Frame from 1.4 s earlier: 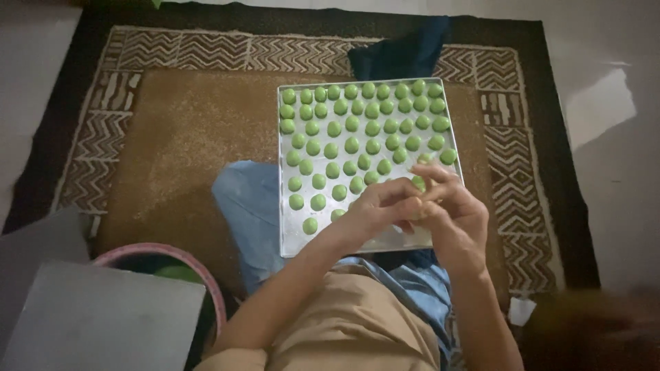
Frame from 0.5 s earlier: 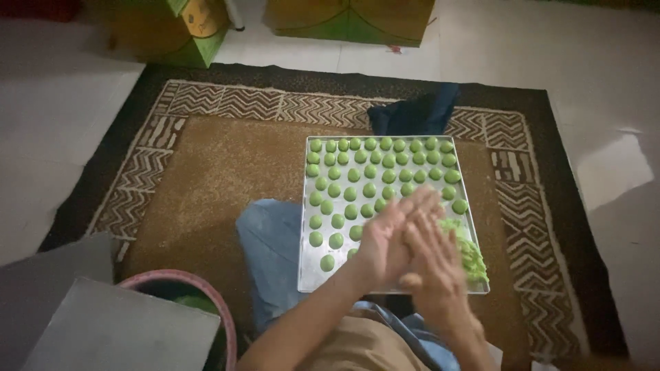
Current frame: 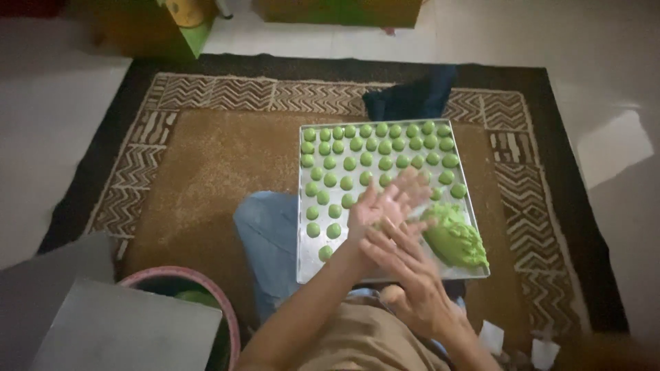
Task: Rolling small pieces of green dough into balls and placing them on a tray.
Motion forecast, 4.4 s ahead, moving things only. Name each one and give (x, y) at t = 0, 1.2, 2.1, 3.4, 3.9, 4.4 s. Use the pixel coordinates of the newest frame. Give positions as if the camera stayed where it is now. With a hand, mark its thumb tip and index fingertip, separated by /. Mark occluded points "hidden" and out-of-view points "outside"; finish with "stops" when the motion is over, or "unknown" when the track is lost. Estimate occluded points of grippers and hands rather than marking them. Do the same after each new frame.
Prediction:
green dough ball: hidden (383, 239) (407, 247) (395, 254) stops
left hand: (373, 179)/(411, 168) (364, 175)/(407, 169) (333, 194)/(363, 181) (345, 206)/(367, 194) (348, 205)/(370, 195) (426, 228)/(435, 211)
right hand: (388, 293)/(363, 245) (424, 265)/(376, 246) (404, 258)/(397, 233) (405, 239)/(405, 235) (416, 255)/(408, 251) (474, 264)/(492, 236)

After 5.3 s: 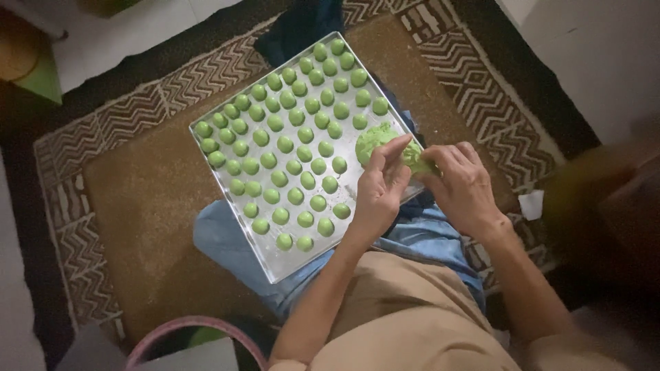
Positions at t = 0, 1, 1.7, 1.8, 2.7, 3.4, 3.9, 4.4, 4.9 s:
green dough ball: (422, 162) (454, 157) (440, 168) (442, 172) hidden hidden (312, 221) (327, 210) (326, 216)
left hand: (409, 168)/(407, 136) (390, 169)/(396, 146) (386, 172)/(388, 147) (377, 170)/(386, 147) (290, 160)/(323, 126) (277, 171)/(327, 132) (257, 170)/(297, 133) (269, 172)/(317, 136) (315, 176)/(352, 142)
right hand: (418, 174)/(421, 156) (478, 162)/(467, 150) (446, 175)/(443, 161) (446, 187)/(446, 166) (330, 290)/(293, 232) (336, 278)/(296, 223) (341, 264)/(313, 231) (342, 242)/(323, 196) (342, 270)/(307, 199)

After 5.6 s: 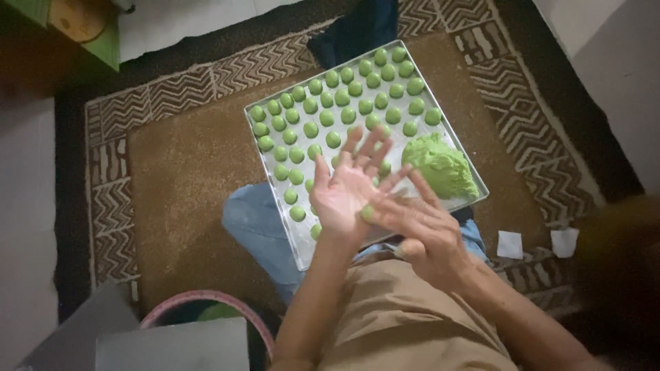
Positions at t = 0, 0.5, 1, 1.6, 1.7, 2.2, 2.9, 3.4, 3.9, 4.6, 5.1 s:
green dough ball: (368, 213) (397, 204) (405, 196) (399, 198) (400, 198) hidden hidden hidden hidden hidden hidden
green dough ball: hidden hidden hidden hidden hidden hidden hidden (507, 163) (453, 164) (429, 171) (412, 176)
left hand: (313, 153)/(360, 128) (352, 162)/(391, 141) (306, 157)/(336, 132) (318, 159)/(344, 136) (318, 158)/(344, 135) (375, 165)/(397, 142) (456, 151)/(455, 128) (456, 151)/(456, 124) (416, 130)/(456, 111) (391, 129)/(441, 112) (360, 130)/(412, 99)
right hand: (408, 256)/(365, 213) (385, 226)/(387, 188) (394, 210)/(406, 186) (410, 202)/(399, 184) (412, 203)/(397, 189) (452, 171)/(458, 145) (466, 173)/(475, 160) (503, 169)/(510, 154) (443, 174)/(465, 152) (431, 263)/(388, 184) (421, 227)/(411, 155)

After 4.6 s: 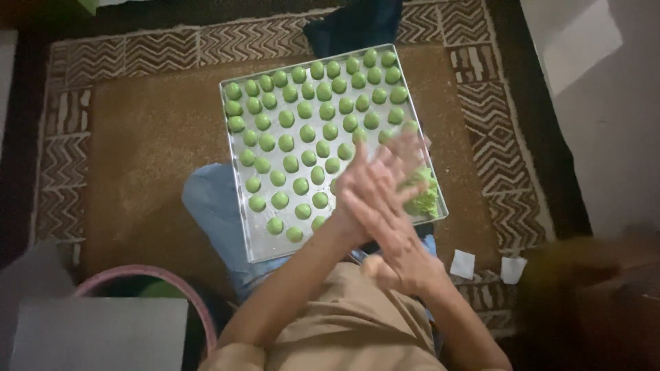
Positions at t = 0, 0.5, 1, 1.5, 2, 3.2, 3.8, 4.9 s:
green dough ball: (387, 187) (368, 189) (356, 195) (344, 201) (345, 197) (391, 187) (329, 194) (365, 198)
left hand: (357, 138)/(409, 129) (324, 134)/(383, 111) (336, 137)/(391, 122) (299, 133)/(354, 109) (313, 139)/(366, 123) (357, 171)/(390, 161) (308, 142)/(356, 123) (322, 158)/(370, 145)
right hand: (370, 279)/(344, 193) (367, 242)/(370, 168) (370, 283)/(335, 217) (375, 258)/(347, 203) (366, 238)/(346, 186) (369, 213)/(389, 166) (329, 252)/(322, 191) (349, 212)/(362, 179)

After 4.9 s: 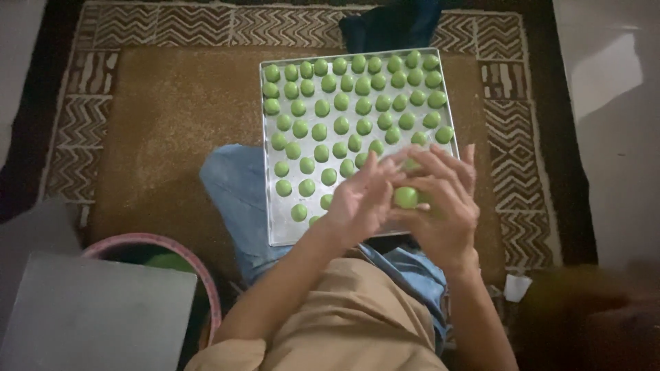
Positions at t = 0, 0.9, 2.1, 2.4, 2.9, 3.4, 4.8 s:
green dough ball: (406, 197) (406, 211) stops
small green dough piece: hidden hidden hidden hidden hidden (489, 182) (476, 189)
large green dough lump: (453, 185) (453, 185) (456, 184) (475, 192) (478, 194) (479, 196) (461, 195)
left hand: (361, 153)/(408, 146) (338, 145)/(372, 131) (363, 158)/(387, 142) (408, 184)/(424, 157) (437, 205)/(463, 173) (447, 193)/(456, 168) (467, 203)/(474, 188)
right hand: (381, 210)/(399, 178) (392, 222)/(406, 202) (442, 188)/(437, 164) (460, 209)/(458, 171) (465, 193)/(475, 177) (494, 187)/(505, 183) (507, 192)/(487, 181)

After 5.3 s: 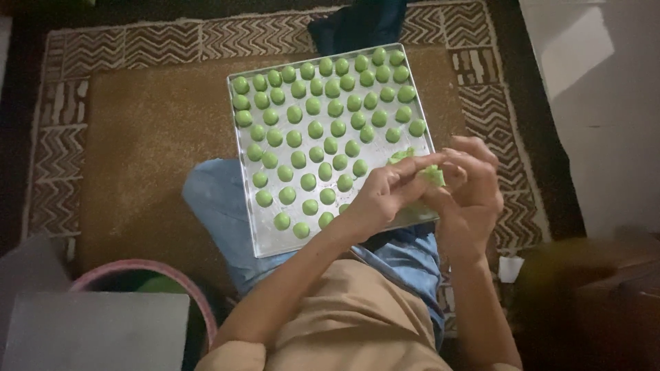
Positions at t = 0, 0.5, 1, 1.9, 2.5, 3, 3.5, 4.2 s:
small green dough piece: (432, 177) (428, 182) (420, 183) (395, 178) (383, 174) (354, 188) hidden hidden
left hand: (427, 178)/(445, 155) (417, 180)/(434, 167) (414, 184)/(430, 165) (394, 173)/(402, 148) (381, 163)/(386, 131) (308, 133)/(374, 114) (326, 132)/(375, 118) (301, 137)/(358, 119)
right hand: (417, 179)/(442, 154) (412, 187)/(430, 150) (410, 192)/(428, 173) (442, 161)/(440, 152) (402, 189)/(416, 138) (381, 236)/(356, 188) (349, 291)/(312, 225) (325, 257)/(314, 194)

